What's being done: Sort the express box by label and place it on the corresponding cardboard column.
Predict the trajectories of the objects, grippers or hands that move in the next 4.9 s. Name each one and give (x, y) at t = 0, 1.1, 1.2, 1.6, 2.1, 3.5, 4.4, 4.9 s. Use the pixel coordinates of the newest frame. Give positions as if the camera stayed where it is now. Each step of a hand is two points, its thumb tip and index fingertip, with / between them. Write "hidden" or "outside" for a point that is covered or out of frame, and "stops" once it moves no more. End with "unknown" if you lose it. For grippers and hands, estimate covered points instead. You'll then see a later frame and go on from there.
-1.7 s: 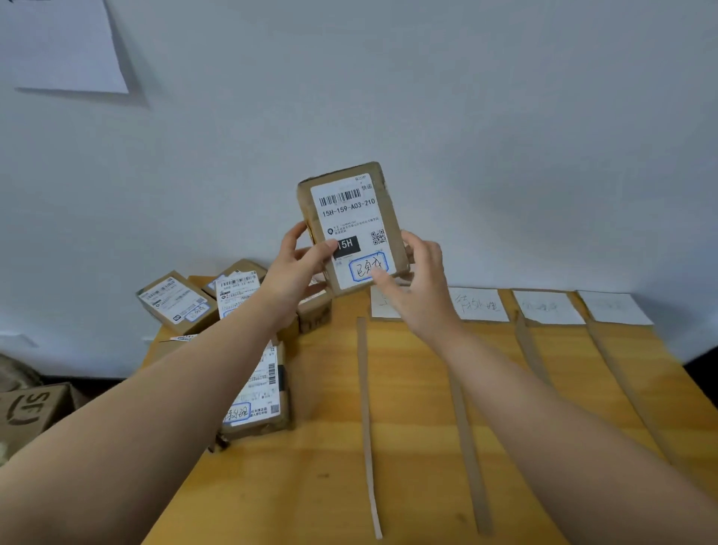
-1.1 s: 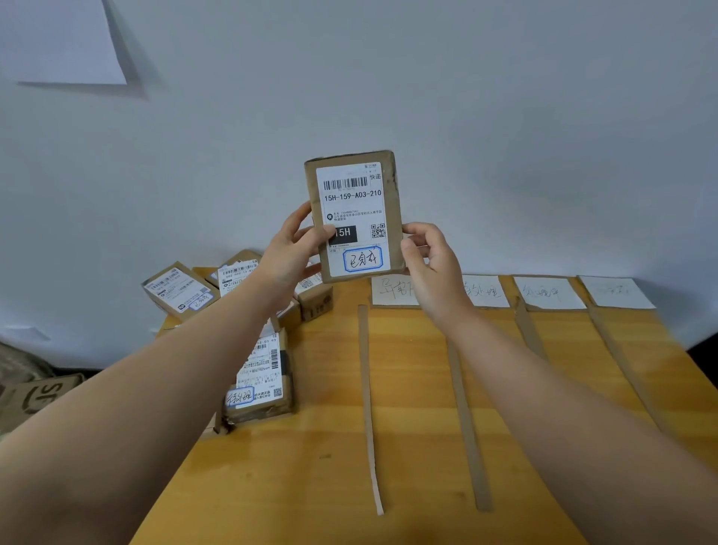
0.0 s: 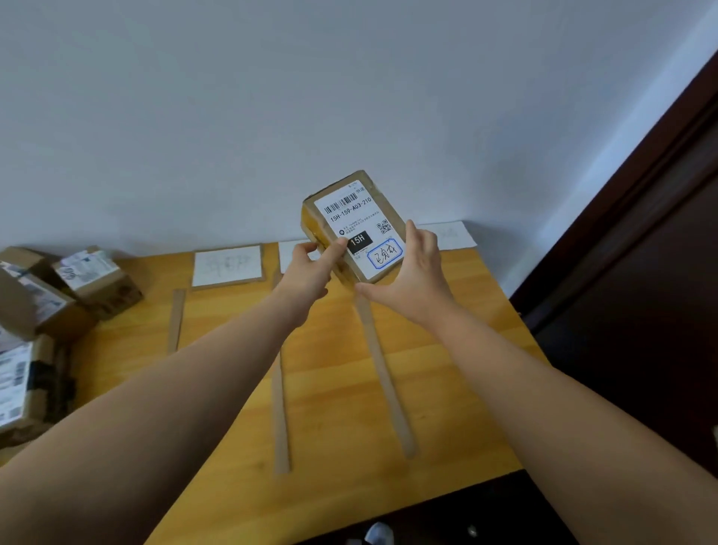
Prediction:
tall brown box with 15H label and yellowish tape: (355, 228) (474, 287) (475, 286) (467, 278) (469, 274) (478, 273) stops
left hand: (343, 236)/(318, 243) (424, 256)/(415, 255) (427, 255)/(417, 254) (427, 254)/(417, 252) (418, 252)/(408, 249) outside outside outside
right hand: (354, 284)/(411, 217) (477, 302)/(520, 273) (477, 301)/(520, 274) (472, 289)/(516, 265) (482, 276)/(504, 259) (75, 318)/(83, 313) outside outside/(25, 301)

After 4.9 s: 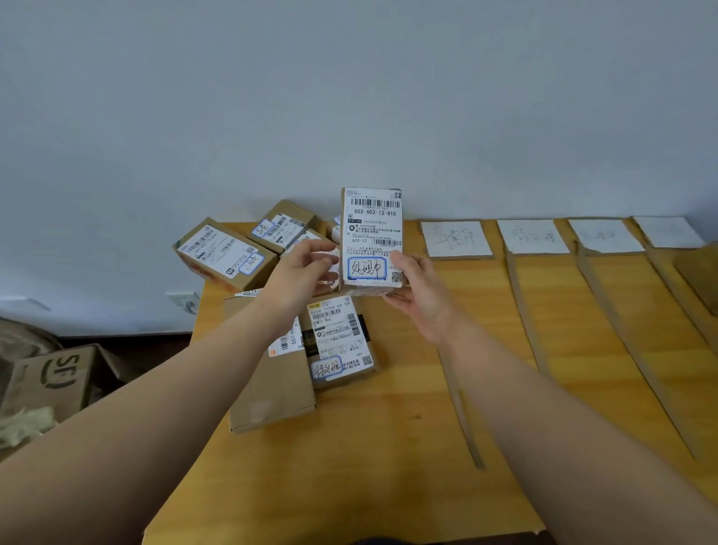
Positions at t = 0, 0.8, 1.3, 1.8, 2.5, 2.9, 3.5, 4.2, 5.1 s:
narrow box with full white label: (372, 239) (451, 268) (601, 280) (717, 289) (693, 305) (680, 292) (668, 275) (658, 273) (658, 273)
left hand: (325, 260)/(334, 248) (396, 272)/(401, 262) (540, 285)/(543, 275) (661, 291)/(656, 281) (659, 277)/(655, 273) (654, 270)/(649, 266) (653, 259)/(649, 254) (651, 260)/(643, 253) (370, 298)/(364, 277)
right hand: (385, 256)/(393, 262) (470, 282)/(470, 282) (622, 291)/(606, 295) outside (713, 308)/(701, 310) (703, 296)/(692, 297) (696, 276)/(683, 281) outside/(714, 252) (466, 300)/(459, 282)

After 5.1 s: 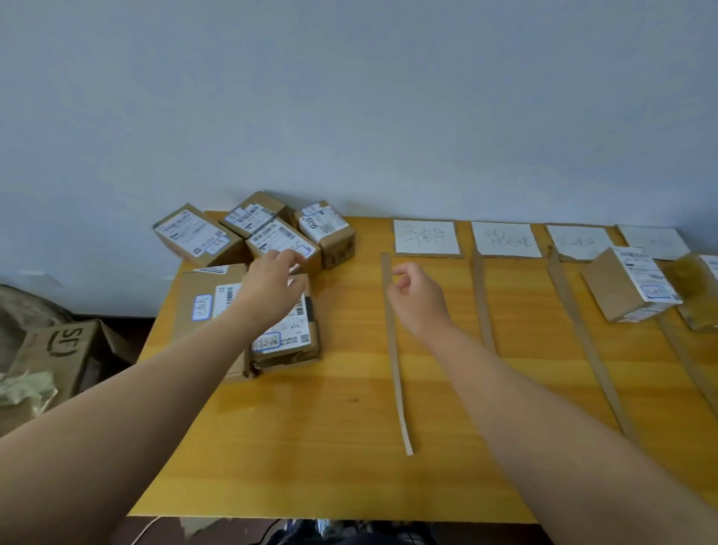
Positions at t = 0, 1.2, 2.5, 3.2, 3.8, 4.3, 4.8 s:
flat brown box with orange-edged label: (209, 315) (217, 318) (328, 279) (499, 289) outside outside outside
left hand: (300, 274)/(301, 257) (236, 325)/(178, 313) (314, 235)/(304, 228) (442, 225)/(435, 244) (623, 262)/(593, 267) (665, 297)/(649, 300) outside
right hand: (395, 283)/(392, 267) (299, 317)/(302, 302) (395, 242)/(387, 263) (577, 271)/(552, 289) outside outside outside

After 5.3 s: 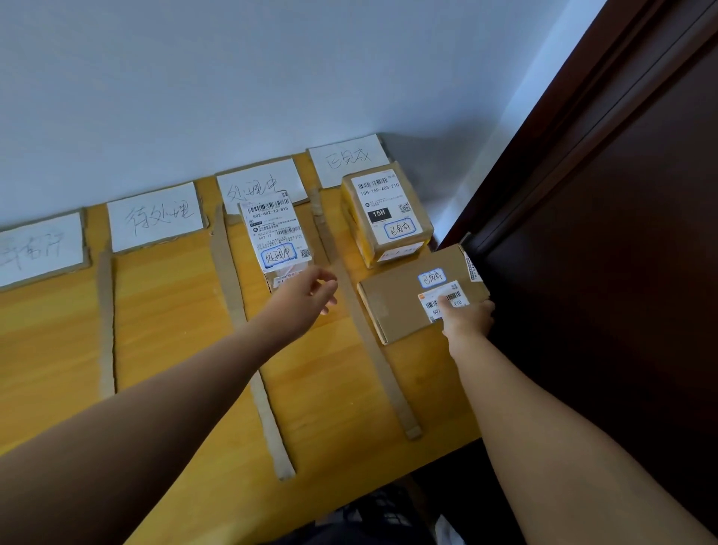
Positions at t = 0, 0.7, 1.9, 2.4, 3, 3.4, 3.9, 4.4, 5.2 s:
box with black tape and yellow-marked label: outside outside outside outside outside outside outside outside (159, 305)
left hand: (335, 279)/(337, 279) (320, 275)/(322, 276) outside outside outside outside outside outside (3, 327)/(24, 326)
right hand: (438, 297)/(473, 305) (401, 317)/(453, 281) (12, 364)/(30, 375) outside outside outside outside outside (164, 306)/(197, 287)

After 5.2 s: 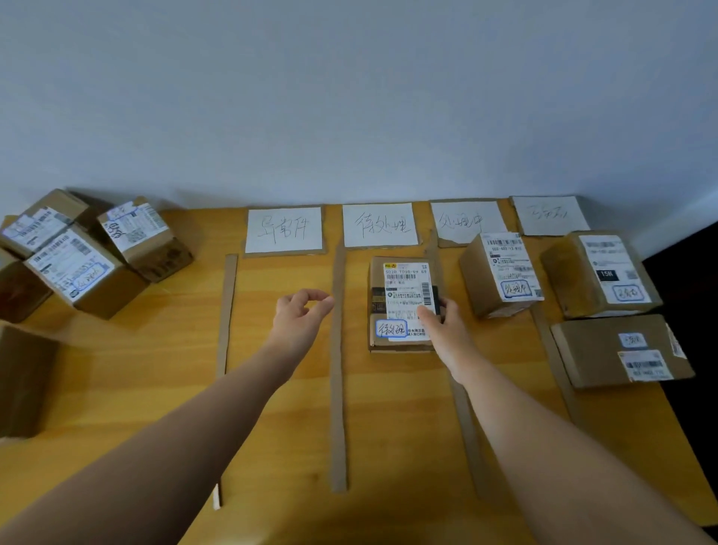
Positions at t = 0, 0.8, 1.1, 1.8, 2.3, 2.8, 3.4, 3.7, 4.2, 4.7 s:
box with black tape and yellow-marked label: (403, 303) (393, 282) stops
brown box with 15H label: (25, 380) (25, 380) (25, 380) (25, 380) (25, 380) (86, 384) (90, 318) (98, 306) (182, 310) (340, 333)
left hand: (330, 292)/(330, 293) (336, 272)/(333, 276) (324, 268)/(322, 271) (137, 276)/(146, 267) outside outside/(2, 379) outside outside/(7, 300) (66, 307)/(104, 302) (281, 332)/(287, 331)
right hand: (418, 306)/(431, 296) (408, 282)/(416, 274) (410, 283)/(415, 276) (257, 287)/(265, 262) (78, 344)/(89, 317) (31, 385)/(56, 393) (32, 328)/(73, 330) (38, 318)/(84, 316) (145, 333)/(187, 323) (346, 346)/(367, 333)

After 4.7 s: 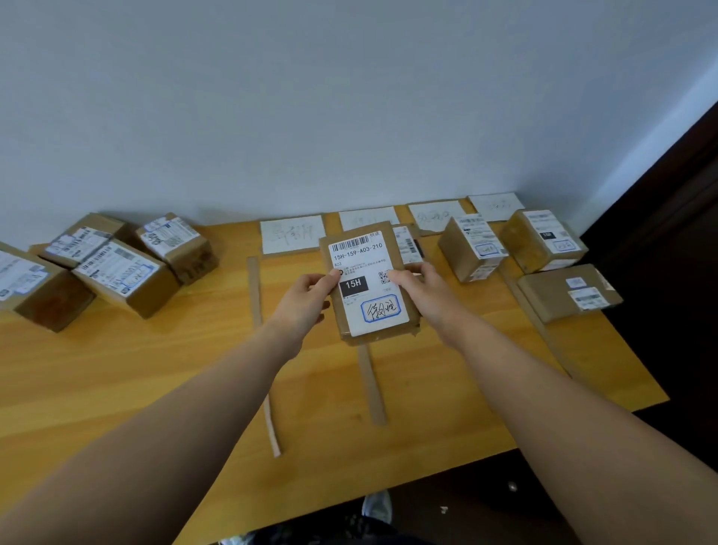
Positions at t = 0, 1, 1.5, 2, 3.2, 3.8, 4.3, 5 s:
brown box with 15H label: (369, 282) (425, 339) (421, 327) stops
yellow-taped box with two-barcode label: (126, 276) (126, 276) (126, 276) (126, 276) (127, 277) (120, 259) (101, 218) (190, 206)
left hand: (336, 267)/(332, 278) (361, 309)/(359, 312) (358, 302)/(355, 305) (317, 288)/(314, 288) (64, 300)/(69, 295) (82, 266)/(71, 261) (47, 241)/(51, 208) (137, 221)/(147, 214)
right hand: (387, 267)/(395, 267) (446, 325)/(448, 328) (440, 311)/(447, 324) (419, 291)/(421, 294) (101, 304)/(158, 250) (71, 297)/(147, 250) (98, 223)/(136, 214) (187, 218)/(212, 214)

